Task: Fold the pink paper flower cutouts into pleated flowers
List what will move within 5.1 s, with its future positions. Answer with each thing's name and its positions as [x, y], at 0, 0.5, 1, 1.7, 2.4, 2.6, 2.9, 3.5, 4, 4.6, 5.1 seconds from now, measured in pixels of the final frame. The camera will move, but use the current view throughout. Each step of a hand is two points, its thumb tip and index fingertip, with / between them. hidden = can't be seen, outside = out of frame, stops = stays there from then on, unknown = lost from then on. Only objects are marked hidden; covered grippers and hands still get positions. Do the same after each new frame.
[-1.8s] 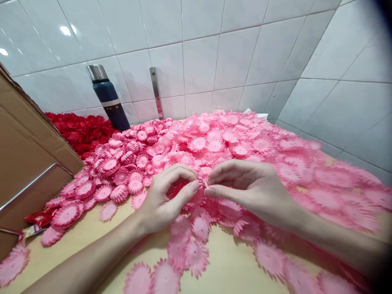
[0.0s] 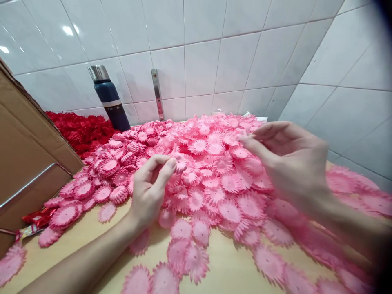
stack of pink paper flower cutouts: [179, 165] [202, 183] [202, 181] [204, 181] [203, 181] [204, 181] [202, 181] stops
left hand: [175, 165]/[178, 171] [199, 181]/[205, 193] [201, 184]/[204, 190] [199, 185]/[205, 190] [202, 186]/[203, 186] [200, 183]/[203, 186] [204, 188]/[202, 189] [203, 189]/[201, 190] stops
right hand: [242, 140]/[253, 138] [205, 194]/[206, 188] [208, 194]/[207, 185] [208, 196]/[207, 183] [210, 194]/[210, 184] [210, 191]/[210, 182] [210, 192]/[211, 183] [210, 198]/[210, 185] [209, 197]/[211, 186] stops

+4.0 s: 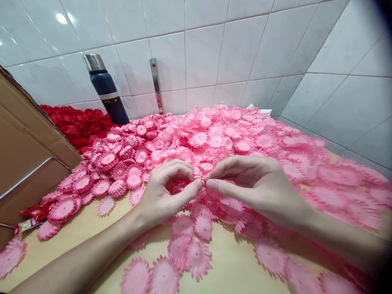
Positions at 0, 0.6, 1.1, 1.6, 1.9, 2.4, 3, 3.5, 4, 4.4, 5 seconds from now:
stack of pink paper flower cutouts: [199, 174] [200, 174] [199, 175] [200, 175] [200, 175] [200, 176] [200, 176] [206, 181] [204, 174] [203, 171] [205, 174]
left hand: [201, 182]/[198, 186] [203, 184]/[198, 186] [202, 185]/[198, 186] [204, 186]/[199, 189] [204, 186]/[199, 189] [203, 186]/[199, 188] [204, 186]/[199, 191] [206, 193]/[214, 191] [198, 183]/[206, 174] [201, 181]/[206, 173] [201, 183]/[205, 178]
right hand: [208, 191]/[210, 180] [209, 194]/[212, 183] [208, 193]/[209, 182] [210, 196]/[211, 182] [208, 196]/[210, 181] [209, 196]/[211, 182] [208, 193]/[211, 183] [207, 191]/[211, 182] [209, 181]/[208, 169] [208, 188]/[209, 168] [211, 182]/[211, 166]

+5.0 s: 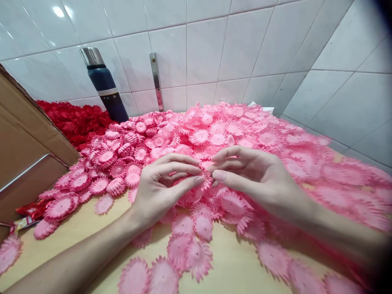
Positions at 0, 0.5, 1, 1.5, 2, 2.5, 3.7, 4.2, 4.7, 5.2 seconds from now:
stack of pink paper flower cutouts: [206, 172] [207, 174] [207, 174] [206, 173] [204, 166] [205, 168] [205, 171] [201, 169] [201, 170] [197, 172]
left hand: [202, 182]/[206, 177] [202, 182]/[207, 177] [206, 183]/[206, 183] [199, 177]/[201, 181] [191, 168]/[196, 170] [198, 174]/[201, 175] [203, 180]/[200, 186] [203, 178]/[195, 182] [203, 180]/[196, 182] [200, 175]/[195, 185]
right hand: [213, 181]/[213, 164] [213, 184]/[214, 168] [211, 191]/[217, 172] [213, 178]/[222, 171] [225, 158]/[237, 157] [217, 171]/[212, 172] [212, 190]/[225, 172] [211, 188]/[211, 171] [211, 188]/[212, 174] [227, 163]/[230, 162]

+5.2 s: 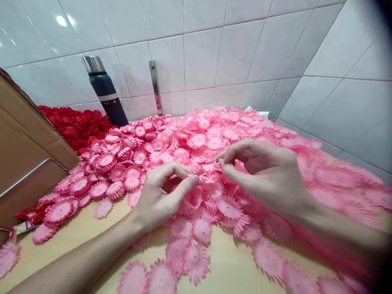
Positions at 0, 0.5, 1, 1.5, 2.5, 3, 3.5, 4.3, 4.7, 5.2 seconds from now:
stack of pink paper flower cutouts: [194, 176] [189, 171] [198, 172] [184, 172] [198, 176] stops
pink paper flower cutout: [212, 167] [207, 160] [210, 165] [243, 139] hidden hidden hidden hidden hidden hidden
left hand: [197, 179]/[192, 189] [191, 172]/[188, 182] [198, 180]/[192, 187] [187, 171]/[179, 187] [198, 180]/[202, 183] [194, 178]/[200, 182] [199, 181]/[201, 182] [197, 181]/[202, 183] [198, 182]/[201, 186] [200, 185]/[202, 190]
right hand: [223, 167]/[224, 166] [220, 165]/[215, 163] [218, 168]/[219, 166] [246, 139]/[249, 139] [206, 183]/[197, 179] [206, 184]/[198, 178] [206, 185]/[194, 179] [206, 184]/[195, 181] [205, 184]/[191, 183] [205, 184]/[191, 187]

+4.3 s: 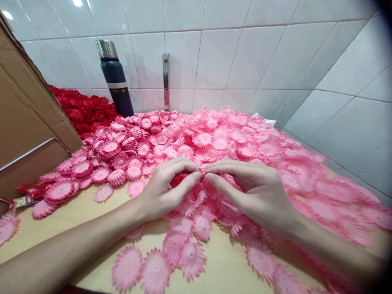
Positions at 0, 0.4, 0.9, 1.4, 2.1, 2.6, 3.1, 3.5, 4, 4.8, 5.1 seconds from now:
left hand: [201, 176]/[206, 179] [202, 177]/[204, 181] [204, 180]/[205, 185] [203, 182]/[206, 186] [204, 185]/[203, 189] [198, 184]/[201, 185] [205, 185]/[201, 185] [200, 178]/[198, 183] [197, 171]/[196, 177] [202, 176]/[204, 179] [201, 178]/[203, 183]
right hand: [210, 180]/[200, 175] [209, 180]/[197, 177] [209, 180]/[196, 180] [209, 183]/[196, 182] [210, 186]/[199, 191] [212, 187]/[200, 190] [208, 187]/[197, 187] [214, 180]/[208, 184] [226, 164]/[224, 170] [219, 176]/[210, 181] [209, 181]/[205, 180]

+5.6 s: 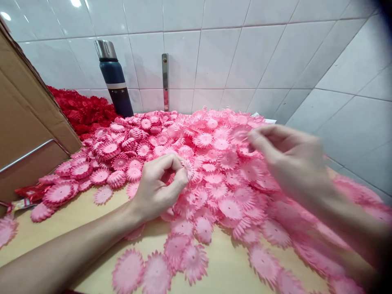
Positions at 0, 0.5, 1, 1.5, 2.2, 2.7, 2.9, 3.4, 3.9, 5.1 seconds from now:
stack of pink paper flower cutouts: [186, 169] [196, 168] [204, 172] [203, 172] [204, 174] [204, 174] [203, 174] [203, 174] [203, 173] [193, 166]
left hand: [188, 170]/[182, 185] [205, 174]/[185, 183] [206, 180]/[205, 181] [207, 184]/[206, 180] [204, 180]/[202, 184] [202, 181]/[201, 183] [201, 179]/[200, 182] [202, 181]/[201, 183] [204, 180]/[203, 181] [191, 171]/[191, 178]
right hand: [246, 139]/[244, 145] [219, 165]/[218, 164] [209, 180]/[209, 179] [208, 180]/[206, 181] [209, 182]/[198, 177] [209, 185]/[200, 181] [209, 186]/[199, 182] [209, 185]/[199, 183] [208, 186]/[204, 183] [230, 162]/[225, 164]

